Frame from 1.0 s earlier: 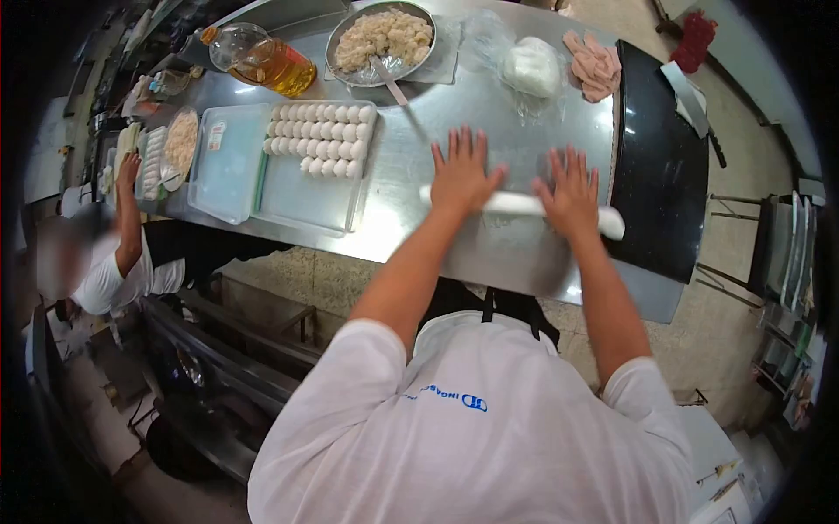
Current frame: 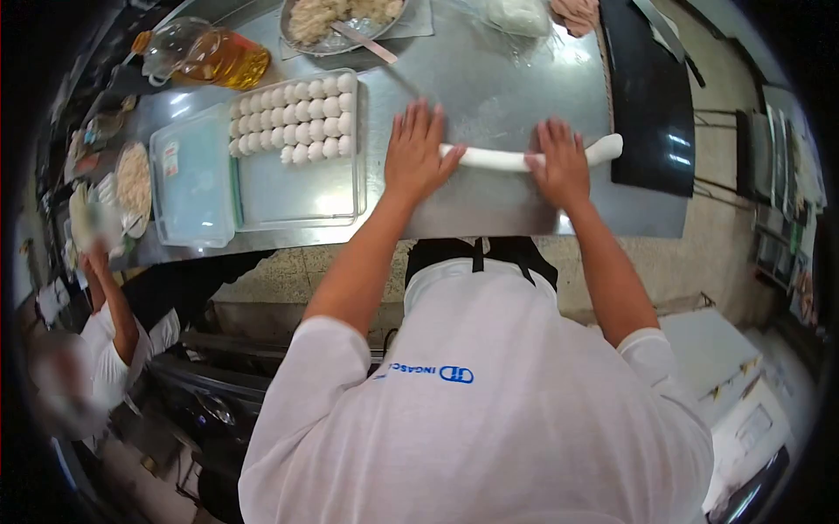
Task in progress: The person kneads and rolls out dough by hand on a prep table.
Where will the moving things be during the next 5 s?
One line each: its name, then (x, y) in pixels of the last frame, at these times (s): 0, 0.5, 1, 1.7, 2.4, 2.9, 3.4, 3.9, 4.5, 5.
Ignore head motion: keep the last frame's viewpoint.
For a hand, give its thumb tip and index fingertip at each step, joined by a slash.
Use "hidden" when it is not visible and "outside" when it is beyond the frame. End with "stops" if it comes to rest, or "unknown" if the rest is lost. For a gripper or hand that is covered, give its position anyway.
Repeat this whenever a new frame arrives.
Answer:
long white dough rope: (505, 161) (506, 136) (523, 186) (545, 193) (526, 166) (510, 167) (526, 121) (545, 167) (533, 185) (518, 149)
left hand: (460, 147)/(436, 106) (437, 114)/(411, 80) (536, 207)/(532, 167) (517, 217)/(503, 184) (502, 193)/(494, 156) (468, 183)/(459, 147) (485, 82)/(471, 54) (537, 176)/(511, 142) (496, 225)/(463, 193) (474, 149)/(449, 115)
right hand: (528, 157)/(544, 123) (534, 117)/(559, 92) (543, 223)/(555, 192) (581, 202)/(584, 186) (500, 182)/(505, 146) (520, 184)/(543, 150) (528, 91)/(540, 61) (557, 190)/(559, 155) (557, 221)/(569, 180) (552, 154)/(571, 125)

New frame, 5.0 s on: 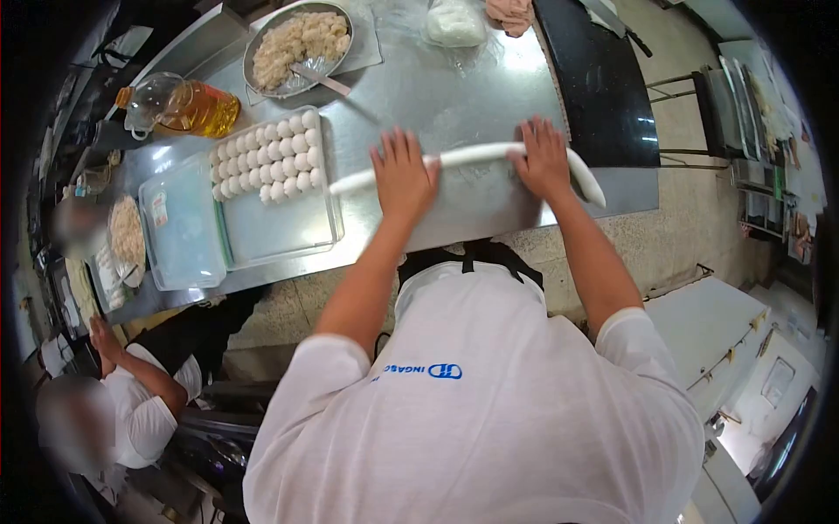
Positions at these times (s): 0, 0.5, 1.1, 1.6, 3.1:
long white dough rope: (477, 153) (460, 172) (385, 182) (400, 189) (388, 187)
left hand: (435, 161)/(408, 134) (358, 192)/(347, 184) (432, 120)/(424, 101) (505, 170)/(485, 135) (435, 168)/(406, 139)
right hand: (511, 152)/(524, 121) (563, 182)/(574, 171) (475, 118)/(488, 92) (492, 169)/(491, 138) (485, 138)/(496, 105)

